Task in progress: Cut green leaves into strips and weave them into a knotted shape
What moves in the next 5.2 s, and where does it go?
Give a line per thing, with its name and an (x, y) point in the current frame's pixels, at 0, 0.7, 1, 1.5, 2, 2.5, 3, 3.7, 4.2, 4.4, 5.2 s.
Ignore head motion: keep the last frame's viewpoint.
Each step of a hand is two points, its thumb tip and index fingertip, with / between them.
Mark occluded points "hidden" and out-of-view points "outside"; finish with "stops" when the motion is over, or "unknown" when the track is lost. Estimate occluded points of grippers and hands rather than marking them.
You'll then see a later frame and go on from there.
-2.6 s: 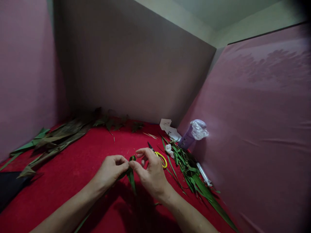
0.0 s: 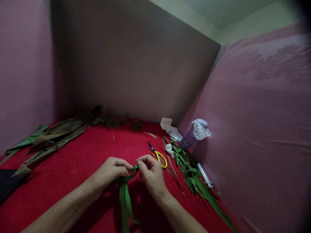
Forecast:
knotted green leaf strip: (132, 173) (135, 169) (135, 167) (135, 168) (133, 168) (131, 167) (133, 162) (129, 160) (131, 163) stops
left hand: (128, 174)/(134, 173) (136, 170)/(138, 158) (136, 167)/(136, 162) (136, 169)/(138, 162) (134, 166)/(132, 158) (134, 162)/(130, 158) (133, 163)/(130, 164) (130, 158)/(126, 158) (132, 162)/(129, 157) stops
right hand: (138, 160)/(138, 164) (142, 155)/(138, 163) (144, 154)/(139, 163) (138, 159)/(137, 165) (136, 163)/(137, 162) (135, 162)/(135, 163) (133, 166)/(135, 167) (135, 174)/(138, 177) (137, 162)/(136, 169) (137, 163)/(138, 170) (134, 170)/(138, 170)

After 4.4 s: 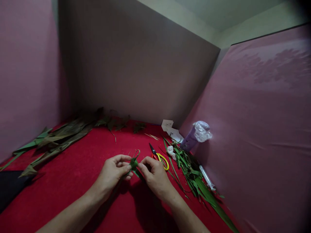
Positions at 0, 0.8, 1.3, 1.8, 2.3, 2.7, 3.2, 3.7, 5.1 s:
knotted green leaf strip: (134, 164) (134, 166) (135, 166) (135, 166) (135, 170) (134, 173) (136, 169) stops
left hand: (135, 165)/(131, 160) (134, 166)/(130, 161) (136, 166)/(134, 171) (136, 166)/(133, 171) (139, 165)/(137, 165) (137, 165)/(133, 171) (139, 171)/(137, 168) (137, 167)/(134, 168) (137, 164)/(132, 170)
right hand: (139, 165)/(140, 172) (136, 171)/(141, 172) (137, 165)/(141, 170) (138, 167)/(143, 170) (136, 169)/(141, 173) (137, 173)/(140, 175) (139, 169)/(142, 172) (140, 168)/(143, 171) (137, 168)/(141, 172)

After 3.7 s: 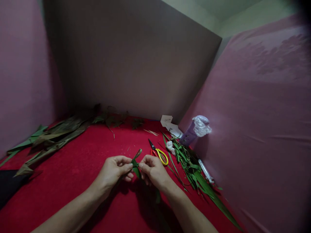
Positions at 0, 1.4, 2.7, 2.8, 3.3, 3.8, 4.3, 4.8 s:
knotted green leaf strip: (135, 164) (134, 166) (136, 164) (137, 163) (142, 172) (140, 173) (142, 178) (144, 178)
left hand: (136, 164)/(133, 164) (135, 160)/(131, 166) (135, 159)/(133, 161) (137, 161)/(134, 163) (141, 172)/(138, 173) (129, 175)/(139, 174) (124, 187)/(140, 180) (126, 192)/(147, 178)
right hand: (139, 164)/(143, 167) (136, 164)/(140, 168) (138, 172)/(138, 167) (140, 168)/(140, 164) (150, 157)/(140, 159) (144, 166)/(145, 168) (146, 173)/(147, 176) (147, 185)/(143, 183)

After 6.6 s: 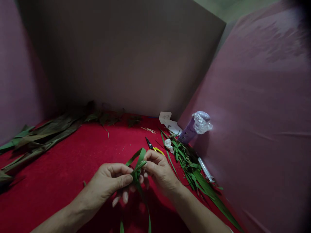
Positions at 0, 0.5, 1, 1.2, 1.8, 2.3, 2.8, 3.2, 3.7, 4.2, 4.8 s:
knotted green leaf strip: (136, 174) (136, 176) (135, 175) (136, 174) (135, 174) (136, 175) (139, 183) (137, 181) stops
left hand: (136, 177)/(138, 180) (136, 179)/(137, 183) (129, 180)/(136, 181) (129, 183)/(137, 178) (122, 188)/(136, 177) (121, 191)/(139, 179) (107, 196)/(129, 185) (112, 188)/(127, 181) (115, 188)/(131, 180) (121, 184)/(138, 175) (120, 191)/(138, 180)
right hand: (142, 163)/(145, 166) (141, 164)/(144, 167) (150, 172)/(142, 155) (144, 177)/(138, 171) (150, 171)/(161, 201) (161, 184)/(165, 192) (148, 168)/(136, 168) (145, 179)/(138, 182) (147, 181)/(143, 186) (152, 177)/(143, 180) (151, 195)/(141, 197)

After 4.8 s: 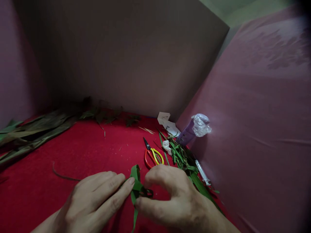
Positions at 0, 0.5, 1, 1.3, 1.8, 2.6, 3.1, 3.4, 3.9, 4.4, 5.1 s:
knotted green leaf strip: (136, 186) (137, 183) (140, 181) (140, 180) (139, 179) (134, 187) (138, 195) (138, 197) (138, 204) (139, 203) (140, 198)
left hand: (116, 197)/(136, 185) (114, 193)/(134, 183) (117, 190)/(131, 182) (124, 191)/(134, 182) (129, 191)/(137, 182) (123, 190)/(135, 186) (124, 197)/(136, 204) (124, 203)/(138, 205) (122, 210)/(144, 210) (125, 200)/(141, 210) (129, 198)/(139, 201)
right hand: (151, 202)/(140, 205) (160, 206)/(150, 203) (161, 196)/(155, 197) (154, 195)/(155, 187) (155, 189)/(153, 185) (161, 189)/(155, 181) (149, 185)/(141, 186) (155, 187)/(147, 188) (146, 202)/(141, 195) (148, 204)/(144, 197) (148, 202)/(146, 197)

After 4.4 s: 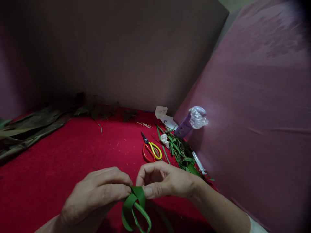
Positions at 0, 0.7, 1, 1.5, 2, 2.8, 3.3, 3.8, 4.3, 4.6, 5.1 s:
knotted green leaf strip: (136, 195) (136, 190) (136, 181) (130, 171) (129, 174) (128, 168) (130, 166) (126, 161) (126, 159) (124, 158) (129, 165)
left hand: (121, 193)/(137, 201) (126, 191)/(135, 193) (126, 180)/(131, 187) (123, 171)/(129, 172) (125, 172)/(123, 177) (123, 171)/(130, 159) (130, 171)/(128, 175) (126, 166)/(124, 167) (125, 164)/(126, 164) (124, 163)/(124, 164) (126, 161)/(129, 172)
right hand: (144, 196)/(141, 190) (145, 193)/(143, 189) (140, 180)/(140, 178) (135, 168)/(136, 170) (132, 173)/(134, 174) (138, 167)/(140, 169) (137, 169)/(139, 173) (139, 177)/(138, 180) (143, 176)/(143, 178) (142, 163)/(137, 158) (134, 168)/(137, 170)

